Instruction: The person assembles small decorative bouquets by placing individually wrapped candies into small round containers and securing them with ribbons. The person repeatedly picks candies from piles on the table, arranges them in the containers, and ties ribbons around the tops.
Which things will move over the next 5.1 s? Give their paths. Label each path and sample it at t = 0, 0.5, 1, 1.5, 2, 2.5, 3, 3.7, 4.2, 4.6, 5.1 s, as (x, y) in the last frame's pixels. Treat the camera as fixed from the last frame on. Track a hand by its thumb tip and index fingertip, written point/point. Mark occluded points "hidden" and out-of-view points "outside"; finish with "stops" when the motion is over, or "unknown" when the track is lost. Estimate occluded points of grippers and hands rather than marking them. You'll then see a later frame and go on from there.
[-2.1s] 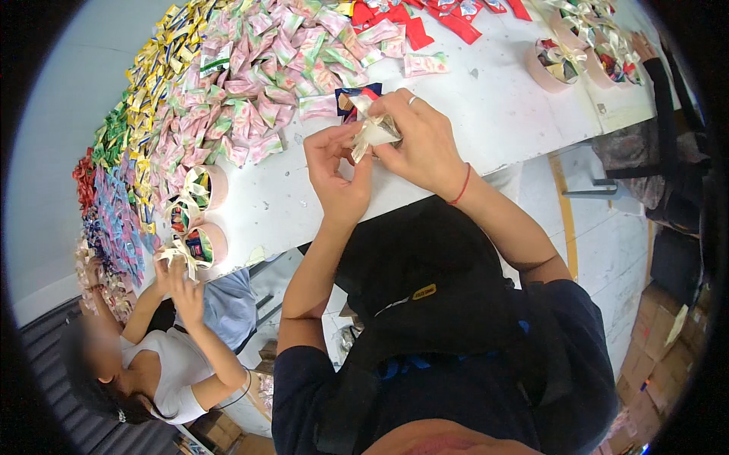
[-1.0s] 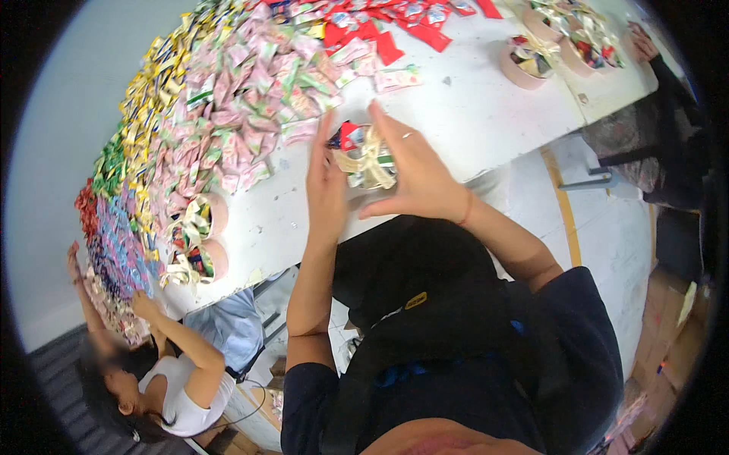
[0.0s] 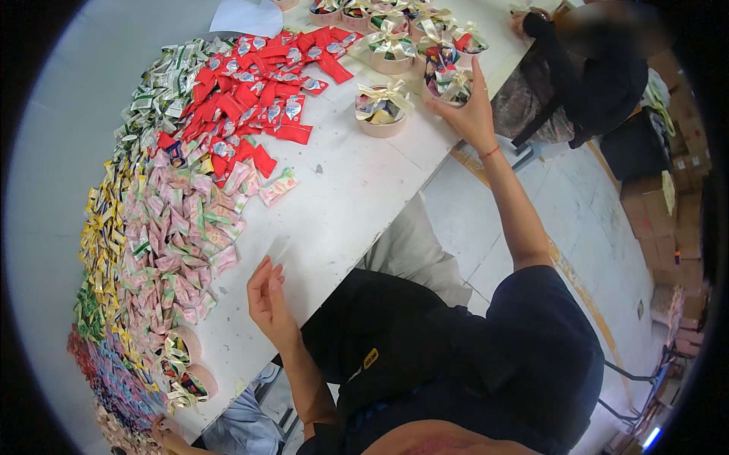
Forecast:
round pink candy box with cream bow: (449, 85) (438, 54) (425, 52) hidden hidden hidden hidden hidden hidden hidden hidden
round pink candy box with cream bow: (196, 383) (196, 383) (196, 383) (196, 383) (247, 328) (241, 307) (241, 307) (241, 307) (241, 307) (241, 307) (247, 301)
pink wrapped candy: hidden hidden hidden hidden (227, 261) (225, 215) (228, 178) (238, 179) (248, 203) hidden hidden
yellow and blue wrapped candy: hidden hidden hidden hidden hidden (107, 238) hidden hidden hidden (234, 333) (250, 294)
green and white wrapped candy: hidden hidden hidden hidden hidden hidden hidden (170, 103) (213, 179) (267, 294) (266, 278)
left hand: (272, 279)/(269, 264) (265, 314)/(260, 303) (252, 345)/(248, 335) (206, 384)/(193, 414) (272, 326)/(221, 338) (116, 234)/(112, 244) (171, 137)/(166, 135) (179, 102)/(171, 107) (178, 171)/(201, 169) (237, 326)/(209, 305) (244, 299)/(227, 295)
right hand: (431, 104)/(478, 59) (424, 72)/(428, 30) (427, 63)/(418, 38) (419, 43)/(420, 8) (236, 258)/(221, 251) (218, 230)/(210, 216) (216, 212)/(224, 204) (222, 191)/(220, 167) (216, 184)/(203, 156) (263, 316)/(250, 303) (274, 276)/(248, 286)

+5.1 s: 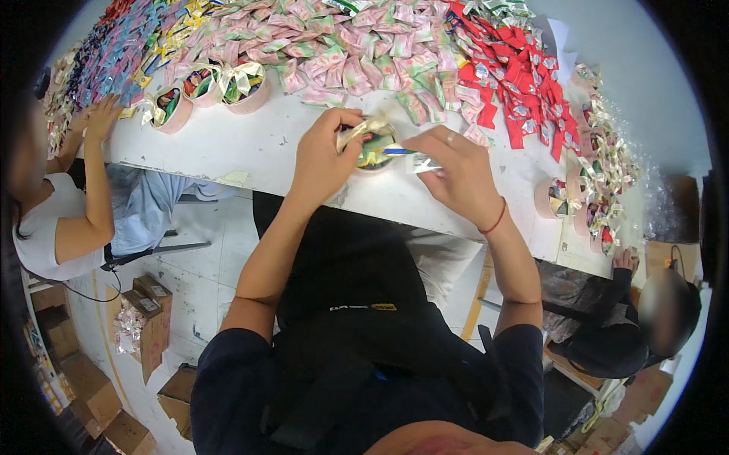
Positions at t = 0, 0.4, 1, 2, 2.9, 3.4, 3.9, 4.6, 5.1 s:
round pink candy box with cream bow: (371, 148) (382, 157) (383, 156) (380, 174) (386, 172) (398, 171) (389, 177) (387, 168) (391, 170)
yellow and blue wrapped candy: (394, 150) (379, 174) (380, 175) hidden hidden hidden hidden hidden hidden
green and white wrapped candy: (425, 164) (406, 174) (407, 189) (394, 186) hidden hidden hidden hidden hidden
red wrapped candy: hidden hidden hidden hidden (425, 187) (425, 193) (406, 172) (402, 170) (400, 168)
left hand: (364, 142)/(358, 120) (365, 132)/(364, 133) (367, 133)/(363, 130) (371, 158)/(369, 150) (376, 180)/(377, 151) (388, 175)/(398, 141) (385, 167)/(384, 134) (378, 186)/(366, 138) (370, 190)/(362, 141)
right hand: (426, 170)/(410, 148) (409, 170)/(391, 164) (412, 192)/(390, 177) (392, 194)/(392, 179) (392, 210)/(403, 175) (423, 201)/(426, 176) (410, 186)/(414, 179) (386, 179)/(393, 172) (399, 182)/(412, 157)

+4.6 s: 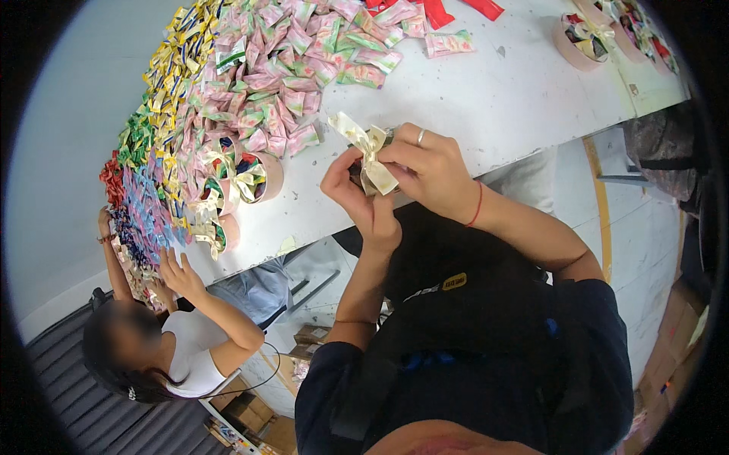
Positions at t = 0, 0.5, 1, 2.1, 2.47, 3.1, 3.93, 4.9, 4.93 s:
round pink candy box with cream bow: (375, 163) (383, 158) (407, 167) hidden hidden hidden hidden hidden hidden
round pink candy box with cream bow: (257, 179) (257, 179) (257, 179) (310, 175) (399, 118) stops
red wrapped candy: (395, 147) (394, 146) (418, 155) hidden hidden hidden hidden hidden hidden
pink wrapped candy: (449, 43) (449, 43) (449, 43) (445, 41) (391, 22) outside hidden (461, 46) (465, 62)
green and white wrapped candy: hidden hidden hidden hidden hidden outside hidden (322, 160) (333, 175)
yellow and blue wrapped candy: hidden hidden hidden hidden hidden hidden (195, 6) (340, 101) (351, 120)
red wrapped candy: hidden hidden hidden hidden hidden hidden outside (441, 22) (440, 38)
left hand: (384, 181)/(340, 149) (389, 182)/(347, 147) (408, 182)/(362, 136) (338, 170)/(268, 178) (409, 139)/(333, 108) outside (201, 4)/(191, 10) (315, 86)/(292, 74) (330, 108)/(304, 97)
right hand: (387, 168)/(385, 160) (399, 163)/(386, 135) (413, 199)/(403, 108) (458, 61)/(445, 26) (375, 43)/(391, 22) outside outside (430, 10)/outside (428, 27)/(381, 10)

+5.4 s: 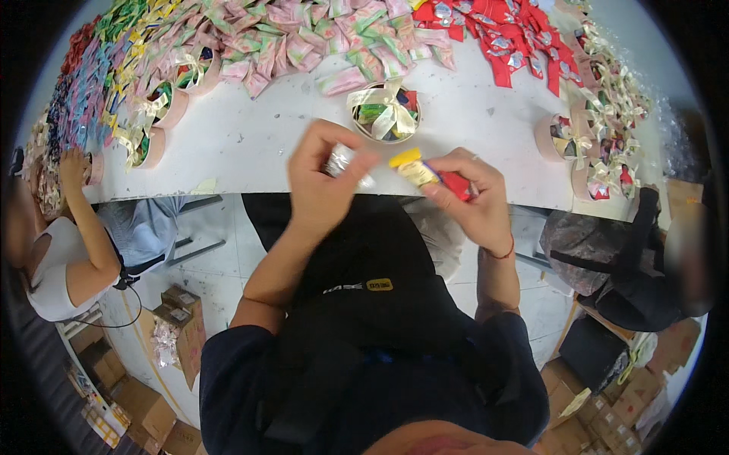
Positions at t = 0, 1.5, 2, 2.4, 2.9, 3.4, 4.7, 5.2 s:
round pink candy box with cream bow: (386, 113) (392, 127) (396, 129) (397, 134) (404, 131) (403, 131) (405, 127) (400, 133)
green and white wrapped candy: (345, 164) (364, 115) (353, 117) (361, 119) (371, 122) (380, 125) (347, 162) (365, 162)
yellow and blue wrapped candy: (415, 169) (405, 141) (390, 142) (401, 142) (410, 151) hidden hidden hidden
red wrapped candy: (454, 184) (445, 150) (429, 159) (432, 156) (438, 165) (436, 140) (436, 149) (447, 142)
left hand: (373, 154)/(354, 140) (382, 115)/(379, 109) (376, 109)/(376, 102) (373, 129)/(393, 112) (378, 130)/(386, 118) (391, 131)/(388, 119) (374, 161)/(365, 152) (393, 170)/(382, 152)
right hand: (424, 190)/(423, 166) (431, 155)/(409, 142) (422, 160)/(410, 143) (408, 165)/(410, 136) (414, 169)/(414, 145) (419, 147)/(420, 142) (444, 143)/(434, 137) (431, 142)/(424, 135)

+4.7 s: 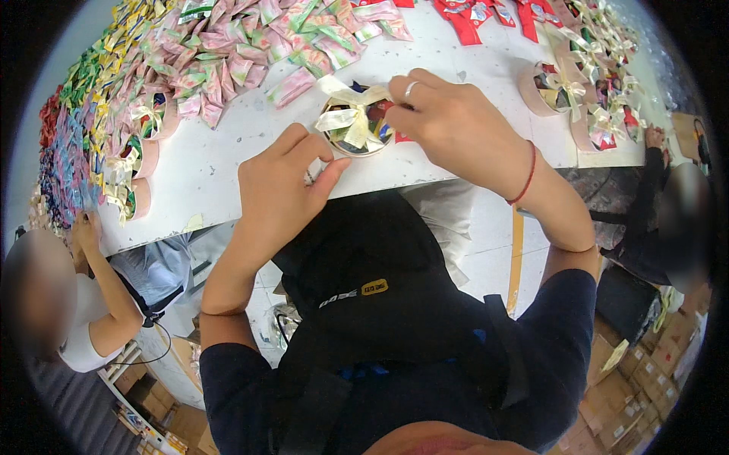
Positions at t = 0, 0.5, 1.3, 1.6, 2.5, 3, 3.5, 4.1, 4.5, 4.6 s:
round pink candy box with cream bow: (359, 122) (364, 128) (356, 130) (354, 130) (350, 137) (352, 139) (357, 139) (356, 144) (356, 139) (360, 137)
green and white wrapped candy: (312, 173) (333, 167) (286, 149) (307, 167) (289, 157) (346, 153) hidden hidden hidden hidden
red wrapped candy: (402, 135) (414, 124) (400, 139) (385, 140) (384, 131) (383, 128) (381, 124) (385, 132) (435, 91) (421, 79)
left hand: (341, 164)/(328, 158) (364, 168)/(349, 152) (258, 142)/(270, 120) (313, 164)/(288, 151) (279, 166)/(277, 166) (316, 167)/(320, 168) (334, 160)/(340, 158) (321, 153)/(329, 146) (340, 145)/(339, 109) (344, 149)/(340, 111)
right hand: (410, 127)/(397, 122) (397, 127)/(387, 123) (357, 162)/(379, 126) (356, 147)/(364, 127) (366, 141)/(370, 127) (357, 115)/(375, 123) (355, 132)/(367, 130) (364, 142)/(370, 133) (424, 69)/(408, 59) (421, 66)/(404, 56)

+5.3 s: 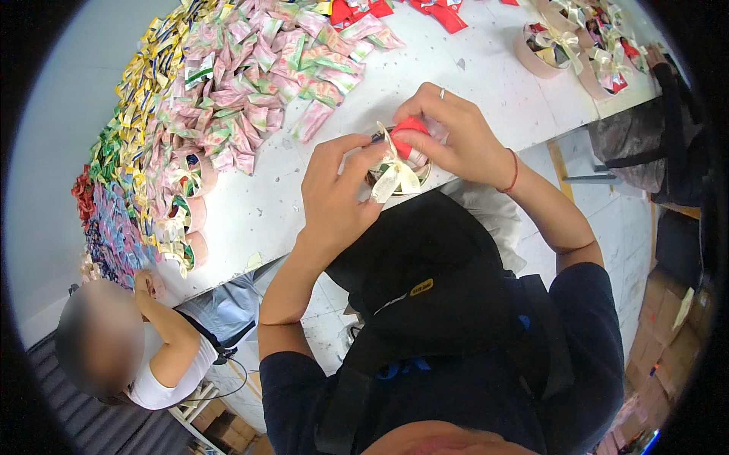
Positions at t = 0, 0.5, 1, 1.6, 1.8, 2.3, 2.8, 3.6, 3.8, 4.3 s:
pink wrapped candy: hidden hidden (438, 151) hidden hidden hidden (394, 144) hidden hidden hidden
green and white wrapped candy: hidden (371, 169) (379, 177) (389, 185) (392, 185) (400, 185) (409, 186) (417, 185) (416, 181) hidden
red wrapped candy: (408, 134) (402, 155) (409, 144) (410, 142) (394, 136) (390, 132) (384, 153) (389, 150) (387, 151) (377, 157)
left hand: (385, 179)/(378, 147) (371, 174)/(376, 153) (381, 176)/(384, 149) (402, 186)/(370, 150) (409, 183)/(378, 144) (403, 173)/(373, 125) (398, 178)/(377, 144) (404, 179)/(384, 154) (395, 176)/(384, 144) (395, 164)/(381, 133)
right hand: (405, 138)/(400, 124) (413, 151)/(412, 151) (440, 160)/(430, 143) (429, 199)/(406, 151) (425, 195)/(398, 146) (425, 161)/(396, 121) (427, 171)/(408, 140) (430, 168)/(406, 152) (424, 168)/(400, 145) (417, 154)/(412, 152)

